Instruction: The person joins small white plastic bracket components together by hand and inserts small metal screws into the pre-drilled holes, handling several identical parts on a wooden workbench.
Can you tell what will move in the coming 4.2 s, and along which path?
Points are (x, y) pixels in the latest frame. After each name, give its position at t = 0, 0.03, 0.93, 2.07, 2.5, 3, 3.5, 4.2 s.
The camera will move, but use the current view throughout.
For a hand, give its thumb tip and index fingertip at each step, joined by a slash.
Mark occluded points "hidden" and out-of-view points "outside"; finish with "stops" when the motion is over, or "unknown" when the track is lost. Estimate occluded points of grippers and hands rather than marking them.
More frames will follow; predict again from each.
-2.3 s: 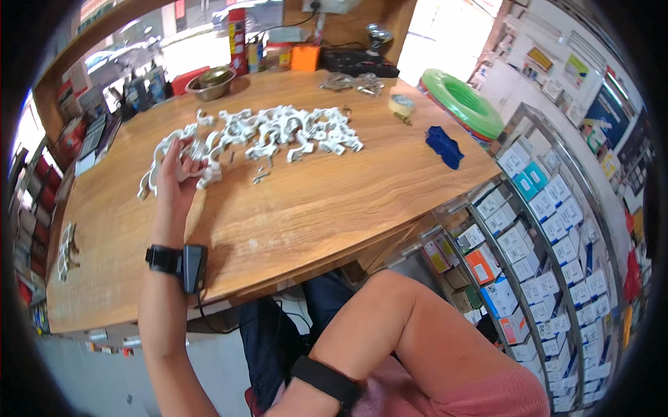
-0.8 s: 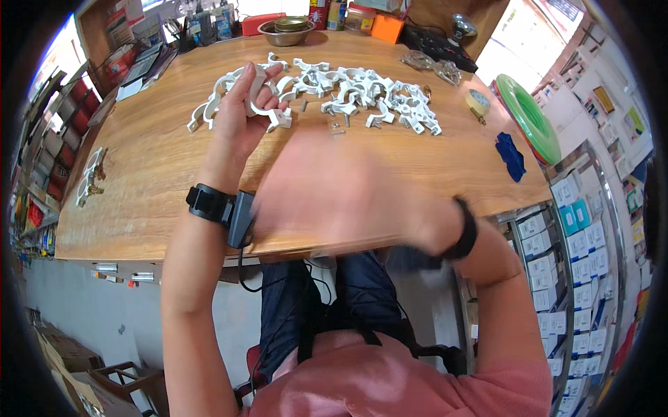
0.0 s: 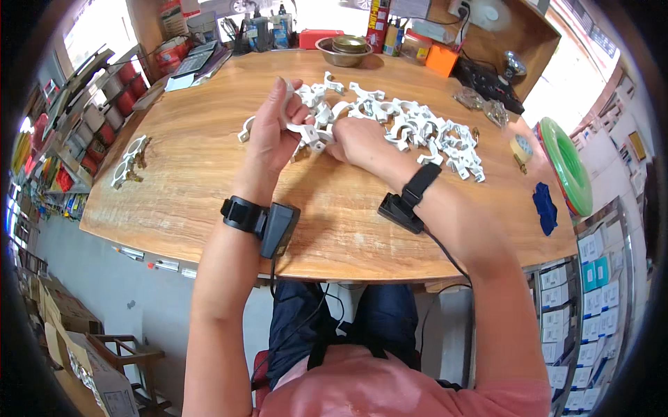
white plastic two-piece pipe clamp: (303, 123) (301, 123) (346, 118) (344, 140) (478, 317) (477, 363) (451, 386) (338, 168)
left hand: (273, 79)/(301, 85) (274, 80)/(301, 85) (342, 120)/(350, 100) (335, 125)/(352, 119) (473, 343)/(490, 324) (475, 383)/(497, 362) (443, 407)/(465, 385) (316, 128)/(340, 138)
right hand: (332, 148)/(347, 143) (335, 146)/(348, 141) (363, 141)/(368, 117) (415, 124)/(413, 126) outside unknown

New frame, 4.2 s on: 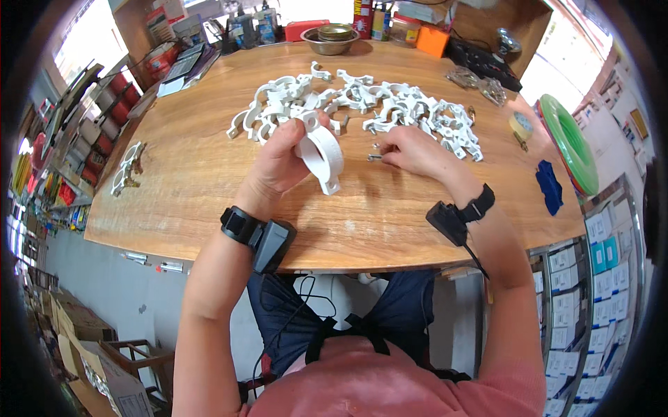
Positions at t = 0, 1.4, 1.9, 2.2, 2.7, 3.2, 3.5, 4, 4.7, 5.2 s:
white plastic two-piece pipe clamp: (322, 154) (322, 122) (337, 145) (351, 163) (373, 138) (377, 138) (375, 137) (377, 136) (376, 137) (382, 134)
small metal screw: (375, 157) hidden (334, 116) (351, 132) hidden hidden hidden hidden hidden hidden
left hand: (295, 116)/(322, 124) (338, 127)/(333, 104) (330, 118)/(339, 118) (342, 130)/(350, 133) (366, 297)/(382, 289) outside outside outside outside outside
right hand: (387, 158)/(384, 151) (338, 121)/(340, 114) (349, 121)/(346, 117) (358, 133)/(353, 135) (392, 114)/(381, 116) (394, 109)/(381, 110) (392, 109)/(380, 110) (395, 108)/(382, 109) stops

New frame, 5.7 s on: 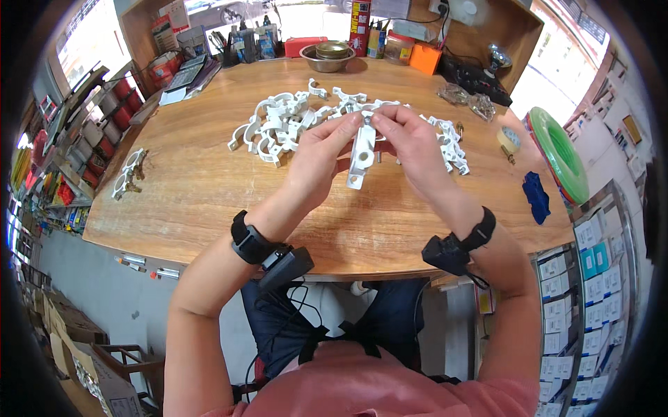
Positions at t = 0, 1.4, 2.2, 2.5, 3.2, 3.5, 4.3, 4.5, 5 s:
white plastic two-piece pipe clamp: (362, 152) (335, 185) (327, 180) (332, 185) (331, 184) (330, 181) (329, 177) stops
small metal screw: (368, 118) (347, 157) stops
left hand: (351, 119)/(366, 121) (342, 151)/(351, 156) (334, 149)/(343, 151) (339, 153)/(348, 158) (337, 151)/(350, 158) (336, 148)/(350, 157) (334, 150)/(345, 155) (334, 151)/(345, 157) (335, 145)/(343, 153)
right hand: (378, 115)/(369, 118) (356, 161)/(355, 152) (350, 157)/(345, 150) (352, 165)/(355, 157) (353, 161)/(352, 155) (351, 158)/(348, 153) (348, 158)/(343, 151) (349, 159)/(349, 153) (346, 156)/(349, 148)

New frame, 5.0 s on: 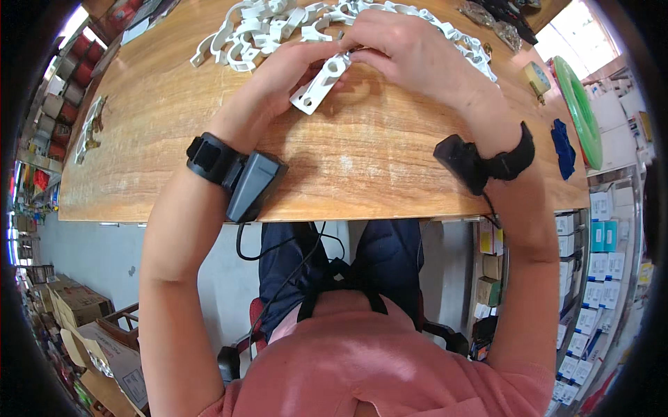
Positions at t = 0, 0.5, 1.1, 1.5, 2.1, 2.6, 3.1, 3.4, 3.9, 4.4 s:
white plastic two-piece pipe clamp: (322, 83) (318, 85) (324, 89) (310, 71) (312, 74) (316, 81) (332, 73) (331, 75) (333, 80) (333, 80)
small metal screw: (347, 54) (335, 53) (346, 57) (331, 40) (333, 43) (340, 49) (353, 41) (352, 43) (356, 45) (358, 46)
left hand: (333, 43)/(344, 55) (331, 44)/(346, 55) (336, 49)/(349, 58) (318, 34)/(329, 46) (323, 35)/(331, 48) (325, 40)/(337, 48) (341, 35)/(352, 48) (340, 35)/(350, 46) (341, 39)/(352, 46) (341, 41)/(352, 50)
right hand: (351, 54)/(356, 45) (345, 53)/(357, 42) (357, 59)/(357, 45) outside (382, 21)/(375, 27) (353, 56)/(342, 41) (356, 46)/(353, 35) (358, 46)/(356, 33) (359, 54)/(357, 36) (358, 55)/(360, 42)

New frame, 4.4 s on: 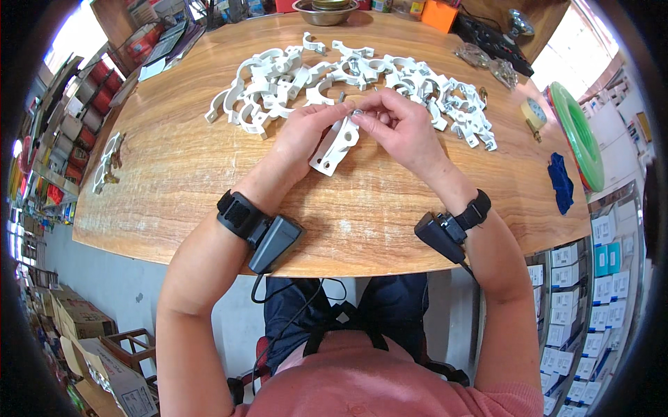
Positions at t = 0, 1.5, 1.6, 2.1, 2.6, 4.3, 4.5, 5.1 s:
white plastic two-piece pipe clamp: (336, 144) (347, 129) (347, 129) (353, 132) (348, 125) (341, 123) stops
small metal screw: (357, 113) (364, 103) (366, 103) (364, 104) (366, 102) (361, 102) (359, 99) (362, 105)
left hand: (342, 106)/(353, 114) (359, 112)/(361, 101) (361, 113)/(362, 99) (366, 114)/(365, 103) (362, 116)/(359, 99) (353, 113)/(351, 94) (352, 112)/(350, 94) (356, 118)/(353, 99)
right hand: (357, 121)/(359, 108) (369, 111)/(368, 95) (371, 111)/(371, 96) (374, 109)/(371, 99) (375, 113)/(370, 94) (374, 114)/(369, 98) (374, 116)/(370, 99) (374, 115)/(372, 103)

